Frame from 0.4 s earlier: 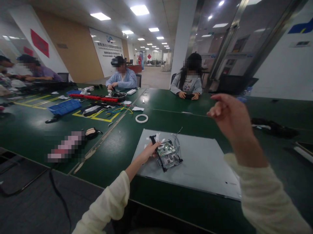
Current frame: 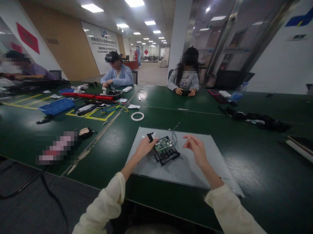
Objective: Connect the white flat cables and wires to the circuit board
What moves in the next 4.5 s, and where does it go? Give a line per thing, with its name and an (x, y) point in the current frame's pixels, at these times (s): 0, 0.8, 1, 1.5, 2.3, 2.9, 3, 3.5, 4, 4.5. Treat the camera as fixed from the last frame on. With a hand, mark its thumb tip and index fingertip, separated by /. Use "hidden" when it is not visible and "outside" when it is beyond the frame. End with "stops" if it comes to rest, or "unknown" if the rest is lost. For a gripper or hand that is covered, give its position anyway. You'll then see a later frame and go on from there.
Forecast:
short white flat strip: hidden hidden hidden (149, 135) (226, 194) (159, 142) (150, 134) (118, 121) (106, 112) hidden
long white flat strip: hidden (147, 135) (150, 137) (160, 132) (193, 106) (209, 110) (188, 138) (112, 207) (113, 200) (182, 142)
long white flat strip: hidden hidden hidden (157, 142) (188, 115) (200, 126) (188, 160) stops
left hand: (157, 138)/(154, 143) (145, 147)/(143, 148) (147, 143)/(146, 144) (160, 139)/(164, 140) (237, 198)/(230, 195) unknown
right hand: (188, 137)/(184, 138) (181, 147)/(176, 146) (181, 147)/(177, 146) (166, 136)/(160, 136) (192, 107)/(191, 106) (207, 116)/(205, 118) (186, 147)/(182, 157) (113, 213)/(115, 221) (121, 209)/(120, 226) (185, 145)/(180, 149)

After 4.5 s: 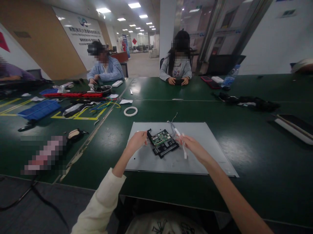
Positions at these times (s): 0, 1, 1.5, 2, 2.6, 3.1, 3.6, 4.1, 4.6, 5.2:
circuit board in black frame with wires: (163, 143) (172, 145) (173, 149) (174, 151) (173, 151) (173, 154) (173, 152) (173, 149) (171, 156) (171, 156)
short white flat strip: hidden hidden (161, 136) (165, 140) (166, 142) hidden hidden hidden hidden (154, 138)
long white flat strip: (178, 133) (188, 134) (189, 134) (190, 135) (197, 135) (194, 134) (186, 138) (186, 137) (174, 149) (171, 146)
long white flat strip: (184, 151) (194, 153) (197, 153) (198, 154) (203, 154) (202, 156) (196, 160) (194, 158) (191, 152) (188, 145)
left hand: (147, 132)/(147, 142) (161, 136)/(163, 139) (162, 140)/(160, 140) (164, 146)/(164, 141) (162, 146)/(164, 140) (166, 147)/(166, 141) (164, 146)/(164, 139) (165, 145)/(165, 138) unknown
right hand: (180, 136)/(176, 140) (190, 138)/(185, 141) (192, 139)/(191, 141) (193, 140)/(192, 141) (199, 140)/(199, 142) (197, 140)/(195, 144) (188, 143)/(185, 146) (188, 144)/(184, 144) (178, 156)/(179, 160) (180, 153)/(180, 153)

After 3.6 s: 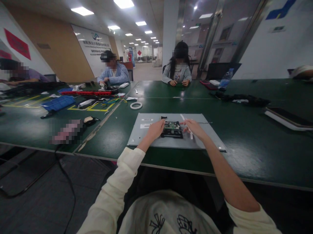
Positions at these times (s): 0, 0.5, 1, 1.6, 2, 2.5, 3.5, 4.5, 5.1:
short white flat strip: hidden hidden hidden (157, 116) (160, 117) (155, 110) (154, 110) (154, 109) (158, 116)
long white flat strip: (183, 118) (183, 117) (172, 121) (170, 122) (171, 120) (167, 114) (168, 117) (167, 119) (165, 125)
long white flat strip: (191, 135) (189, 133) (187, 128) (184, 123) (183, 119) (176, 113) (179, 120) (181, 126) (177, 130)
right hand: (185, 122)/(182, 124) (184, 121)/(181, 123) (175, 125)/(176, 131) (177, 125)/(177, 128) (178, 120)/(179, 125) (172, 115)/(172, 118) (178, 111)/(174, 114) (174, 121)/(173, 122) (169, 127)/(166, 124)

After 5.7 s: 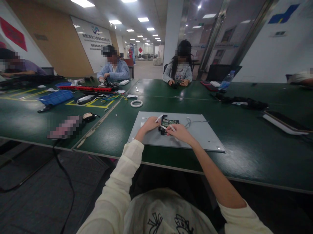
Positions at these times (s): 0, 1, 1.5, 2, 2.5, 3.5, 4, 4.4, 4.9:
right hand: (169, 131)/(166, 132) (167, 137)/(163, 132) (169, 133)/(167, 133) (168, 134)/(166, 134) (167, 136)/(167, 137) stops

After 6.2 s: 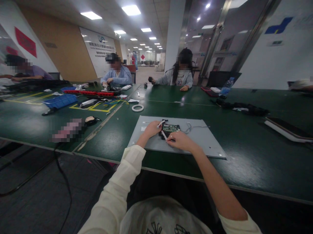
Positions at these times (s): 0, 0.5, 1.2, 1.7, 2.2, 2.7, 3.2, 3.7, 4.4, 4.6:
short white flat strip: (160, 124) (160, 123) (160, 122) (161, 123) (164, 121) (175, 128) (176, 133) (180, 133) stops
long white flat strip: hidden hidden hidden (173, 133) (180, 124) (183, 127) (184, 133) (187, 135) (187, 137) (186, 139)
left hand: (161, 128)/(162, 128) (160, 129)/(163, 129) (160, 129)/(162, 129) (161, 128)/(162, 128) (170, 124)/(170, 123) (178, 131)/(177, 135) (178, 136)/(175, 138) (181, 135)/(177, 135) (180, 137)/(176, 136) (178, 137)/(176, 134)
right hand: (169, 142)/(167, 143) (169, 142)/(166, 143) (168, 140)/(170, 144) (168, 136)/(168, 141) (180, 124)/(177, 124) (182, 124)/(180, 125) (183, 132)/(183, 132) (186, 134)/(187, 134) (187, 137)/(187, 136) (191, 137)/(189, 135)

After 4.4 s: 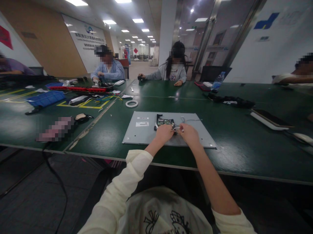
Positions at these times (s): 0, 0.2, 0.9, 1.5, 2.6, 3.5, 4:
short white flat strip: (174, 128) (173, 128) (170, 125) (172, 124) (159, 117) stops
left hand: (173, 131)/(170, 130) (172, 131)/(170, 128) (169, 128)/(169, 127) (173, 126)/(172, 127) (155, 117)/(154, 119) (151, 117)/(151, 118) (151, 115)/(153, 112)
right hand: (180, 130)/(181, 130) (184, 130)/(182, 128) (178, 124)/(178, 118) (178, 123)/(177, 122) (164, 118)/(164, 117) (164, 117)/(163, 117) (167, 115)/(163, 114)

